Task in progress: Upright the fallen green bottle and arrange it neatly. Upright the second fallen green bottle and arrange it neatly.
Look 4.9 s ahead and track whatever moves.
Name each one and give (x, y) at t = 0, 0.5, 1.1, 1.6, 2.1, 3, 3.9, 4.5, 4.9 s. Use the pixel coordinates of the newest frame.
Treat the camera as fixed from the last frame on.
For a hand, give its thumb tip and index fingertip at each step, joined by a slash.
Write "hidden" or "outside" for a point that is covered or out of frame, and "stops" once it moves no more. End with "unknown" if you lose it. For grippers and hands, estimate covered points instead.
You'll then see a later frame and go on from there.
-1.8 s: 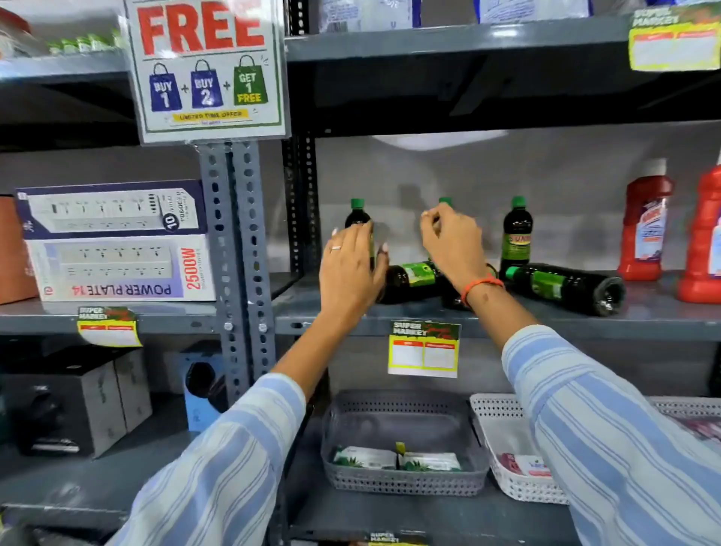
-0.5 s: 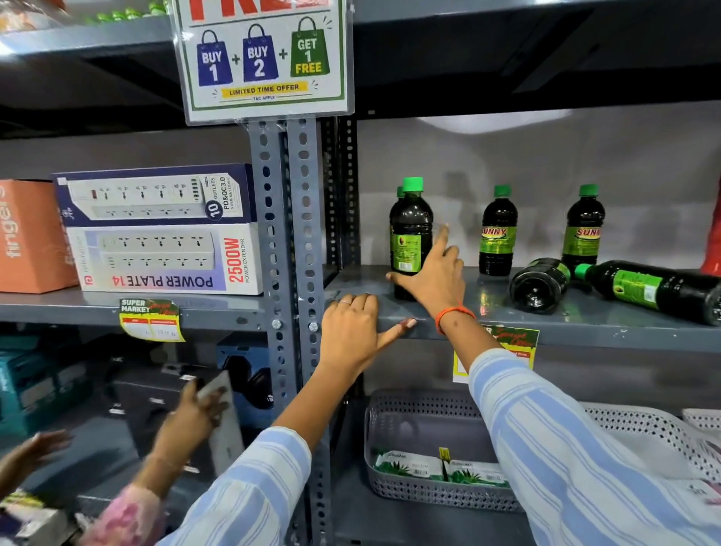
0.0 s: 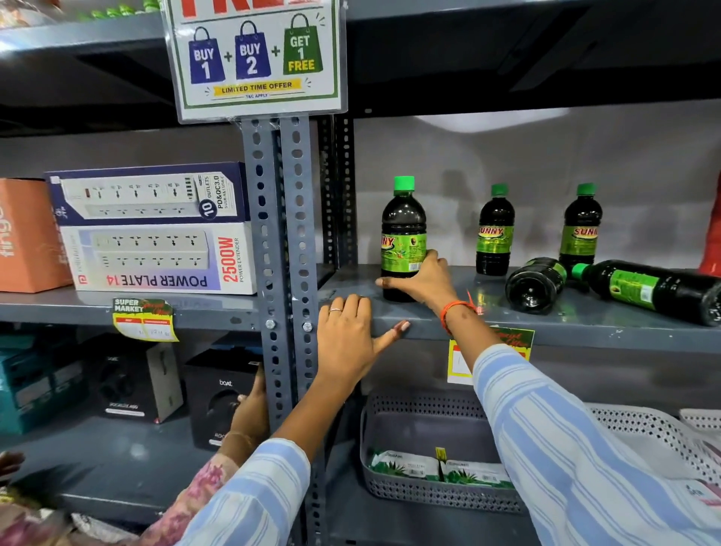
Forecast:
dark Sunny bottle with green cap: (537, 284) (537, 284) (537, 284) (537, 284) (542, 288) (561, 243) (543, 242) stops
left hand: (403, 314)/(361, 315) (398, 315)/(360, 312) (398, 320)/(359, 310) (442, 327)/(415, 281) (501, 306)/(477, 329) (512, 305)/(486, 322) stops
right hand: (379, 281)/(417, 260) (379, 283)/(411, 257) (378, 289)/(390, 268) (465, 234)/(469, 232) (523, 258)/(539, 279) (526, 272)/(565, 256) (508, 279)/(521, 269) (516, 282)/(524, 264) (517, 285)/(519, 265)

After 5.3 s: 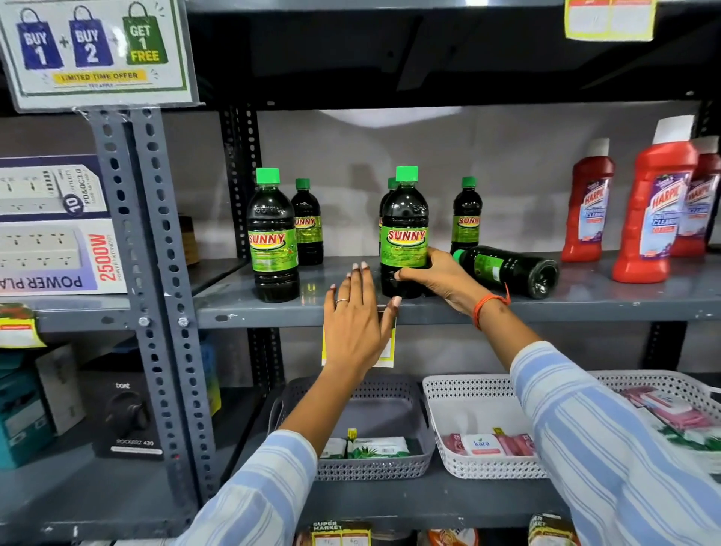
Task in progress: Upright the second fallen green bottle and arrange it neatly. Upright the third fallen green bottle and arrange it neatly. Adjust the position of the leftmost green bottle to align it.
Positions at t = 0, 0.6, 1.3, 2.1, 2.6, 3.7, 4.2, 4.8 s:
dark Sunny bottle with green cap: (505, 270) (500, 272) (496, 229) (493, 229) (494, 230) (517, 235) (522, 233) (527, 234)
left hand: (395, 295)/(362, 267) (476, 305)/(455, 269) (489, 289)/(459, 310) (482, 292)/(459, 310) (482, 292)/(459, 310) (516, 285)/(480, 296) (534, 282)/(503, 281) (425, 257)/(367, 223)
right hand: (394, 277)/(398, 259) (489, 254)/(507, 250) (488, 250)/(514, 234) (480, 269)/(499, 255) (476, 265)/(505, 248) (541, 224)/(519, 243) (543, 254)/(532, 255) (433, 252)/(433, 239)

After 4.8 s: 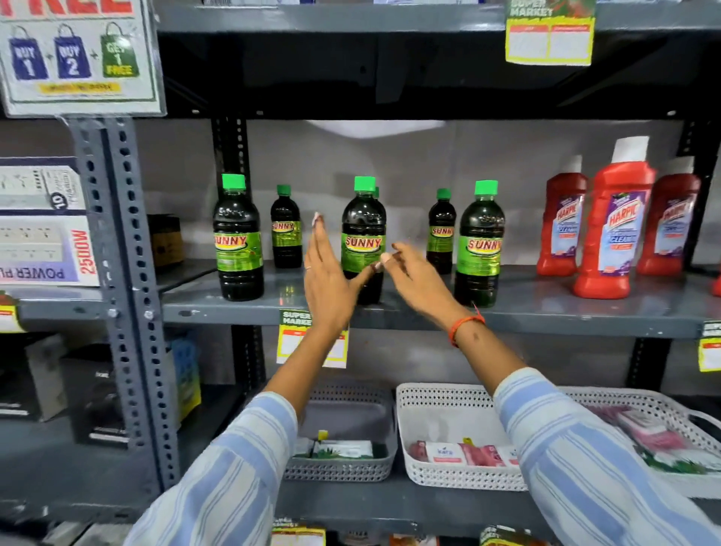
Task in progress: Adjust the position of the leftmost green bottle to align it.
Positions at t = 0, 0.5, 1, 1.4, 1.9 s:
left hand: (374, 263)/(323, 228) (372, 284)/(365, 270) (311, 265)/(254, 235) (257, 283)/(225, 274) (252, 285)/(222, 277)
right hand: (381, 258)/(387, 246) (370, 264)/(379, 258) (343, 244)/(349, 234) (254, 262)/(260, 266) (248, 262)/(257, 264)

